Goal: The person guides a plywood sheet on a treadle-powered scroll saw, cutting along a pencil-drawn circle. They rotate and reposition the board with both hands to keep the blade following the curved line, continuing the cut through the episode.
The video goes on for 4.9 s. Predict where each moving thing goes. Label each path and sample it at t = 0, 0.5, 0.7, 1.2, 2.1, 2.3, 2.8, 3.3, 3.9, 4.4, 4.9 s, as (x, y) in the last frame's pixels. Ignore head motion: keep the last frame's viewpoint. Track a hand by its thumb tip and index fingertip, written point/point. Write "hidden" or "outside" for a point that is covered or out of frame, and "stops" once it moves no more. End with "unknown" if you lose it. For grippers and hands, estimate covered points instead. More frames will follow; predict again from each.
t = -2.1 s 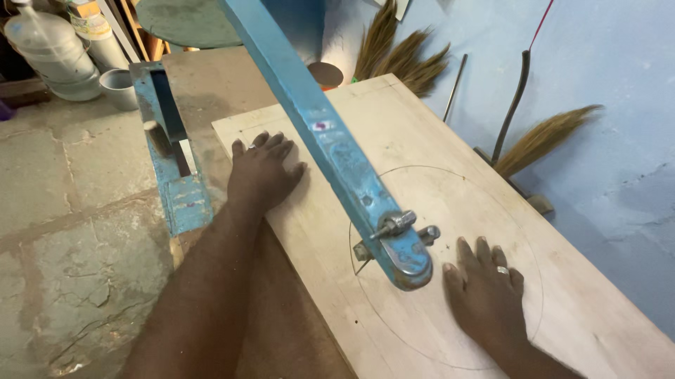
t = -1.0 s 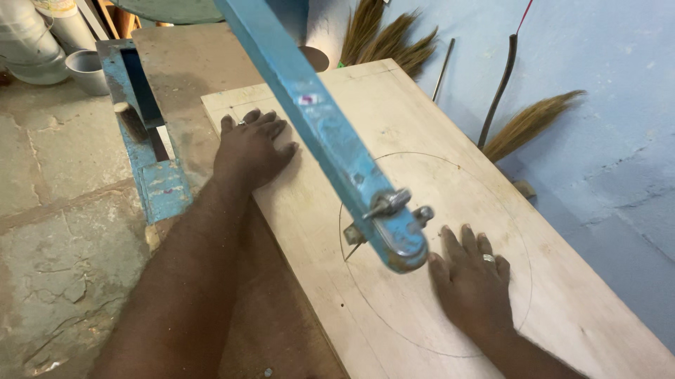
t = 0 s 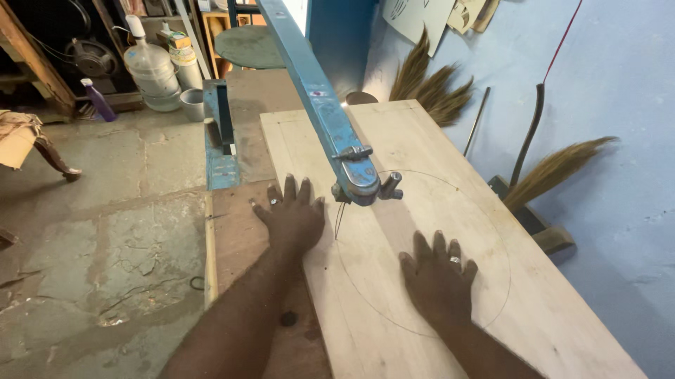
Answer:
plywood sheet with pencil circle: (420, 234) (309, 322) (296, 343) (270, 362) (235, 361) (229, 364) (215, 366) (218, 358) (221, 351) (215, 352) (216, 348)
left hand: (318, 205)/(303, 184) (248, 288)/(240, 269) (245, 306)/(237, 286) (229, 324)/(222, 303) (195, 315)/(190, 293) (190, 315)/(185, 293) (177, 314)/(173, 292) (177, 303)/(173, 280) (181, 296)/(177, 273) (177, 293)/(174, 270) (179, 290)/(177, 266)
right hand: (404, 259)/(421, 236) (290, 342)/(304, 316) (284, 362)/(300, 339) outside/(282, 358) (228, 378)/(246, 355) outside/(240, 357) outside/(228, 359) (206, 374)/(227, 352) (209, 367)/(231, 345) (202, 365)/(225, 342) (202, 361)/(225, 340)

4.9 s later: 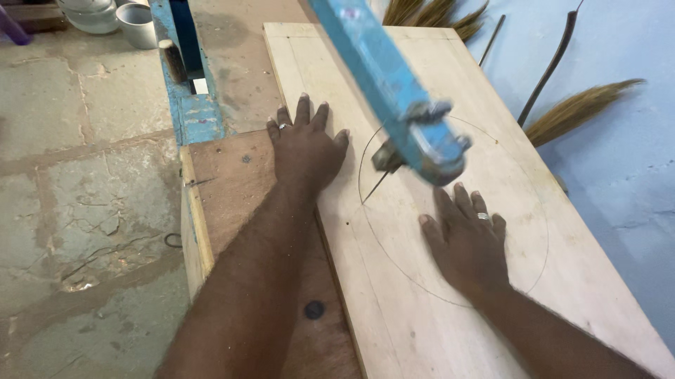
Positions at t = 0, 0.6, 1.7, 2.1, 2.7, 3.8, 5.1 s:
plywood sheet with pencil circle: (448, 196) (446, 196) (437, 196) (431, 196) (425, 201) (412, 206) (391, 216)
left hand: (345, 133)/(322, 102) (342, 130)/(320, 99) (335, 125)/(313, 94) (329, 125)/(309, 94) (327, 124)/(305, 91) (319, 118)/(299, 83) (302, 116)/(284, 82)
right hand: (424, 221)/(442, 189) (421, 221)/(439, 187) (411, 220)/(430, 185) (405, 217)/(426, 187) (402, 220)/(423, 191) (393, 220)/(411, 199) (375, 225)/(397, 200)

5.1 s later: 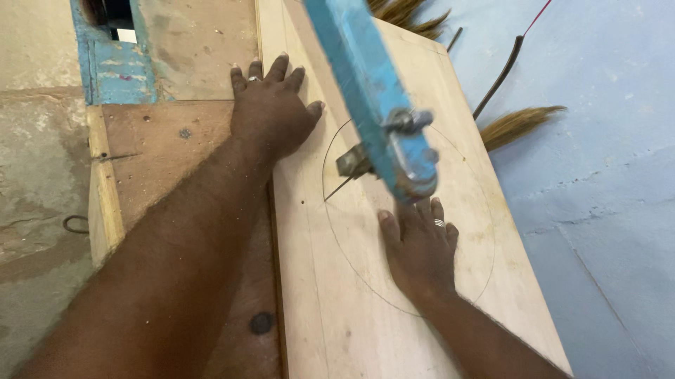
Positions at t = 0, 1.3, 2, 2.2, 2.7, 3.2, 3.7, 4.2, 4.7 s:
left hand: (317, 103)/(297, 65) (316, 114)/(298, 77) (317, 110)/(297, 72) (316, 110)/(297, 72) (317, 105)/(298, 68) (315, 104)/(296, 67) (311, 102)/(294, 62) (315, 94)/(296, 57) (297, 72)/(285, 24)
right hand: (384, 217)/(400, 194) (379, 227)/(394, 202) (376, 225)/(390, 205) (375, 225)/(388, 203) (375, 226)/(381, 212) (374, 224)/(381, 202) (372, 221)/(384, 193) (368, 222)/(385, 192) (357, 205)/(377, 177)

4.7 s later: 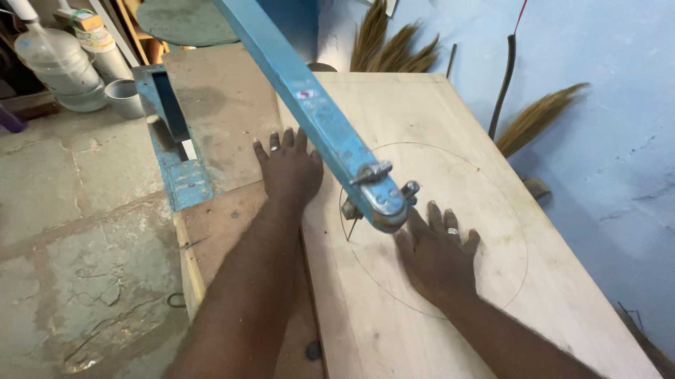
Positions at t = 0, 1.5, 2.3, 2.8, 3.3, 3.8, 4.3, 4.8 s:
plywood sheet with pencil circle: (435, 223) (344, 240) (326, 222) (315, 295) (323, 299) (319, 305) (318, 305) (313, 306)
right hand: (399, 235)/(412, 205) (280, 228)/(287, 197) (271, 221)/(282, 189) (270, 224)/(280, 196) (274, 226)/(283, 197) (271, 228)/(278, 196) (270, 224)/(288, 196) (270, 224)/(285, 198)

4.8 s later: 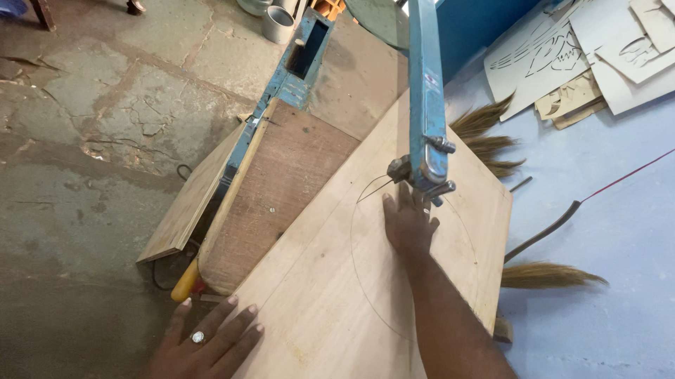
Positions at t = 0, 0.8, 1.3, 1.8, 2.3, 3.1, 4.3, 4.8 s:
plywood sheet with pencil circle: (386, 278) (381, 274) (380, 272) (382, 273) (379, 273) (377, 271) stops
left hand: (244, 360)/(253, 330) (243, 355)/(252, 324) (243, 352)/(252, 320) (241, 348)/(250, 317) (236, 348)/(249, 311) (232, 356)/(241, 301) (227, 348)/(237, 290) (225, 343)/(236, 289)

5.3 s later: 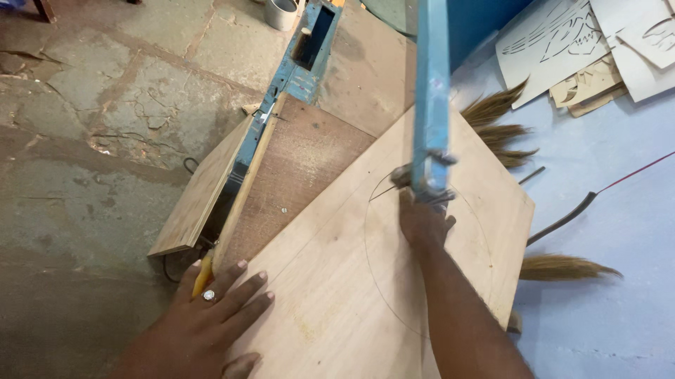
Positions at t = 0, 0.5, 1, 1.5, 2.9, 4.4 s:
left hand: (256, 354)/(264, 299) (255, 350)/(263, 294) (246, 351)/(258, 292) (240, 349)/(256, 289) (222, 349)/(232, 288) (219, 309)/(235, 274)
right hand: (405, 191)/(422, 185) (403, 191)/(420, 186) (399, 190)/(422, 189) (394, 194)/(429, 184) (390, 196)/(419, 187) (390, 201)/(422, 189)

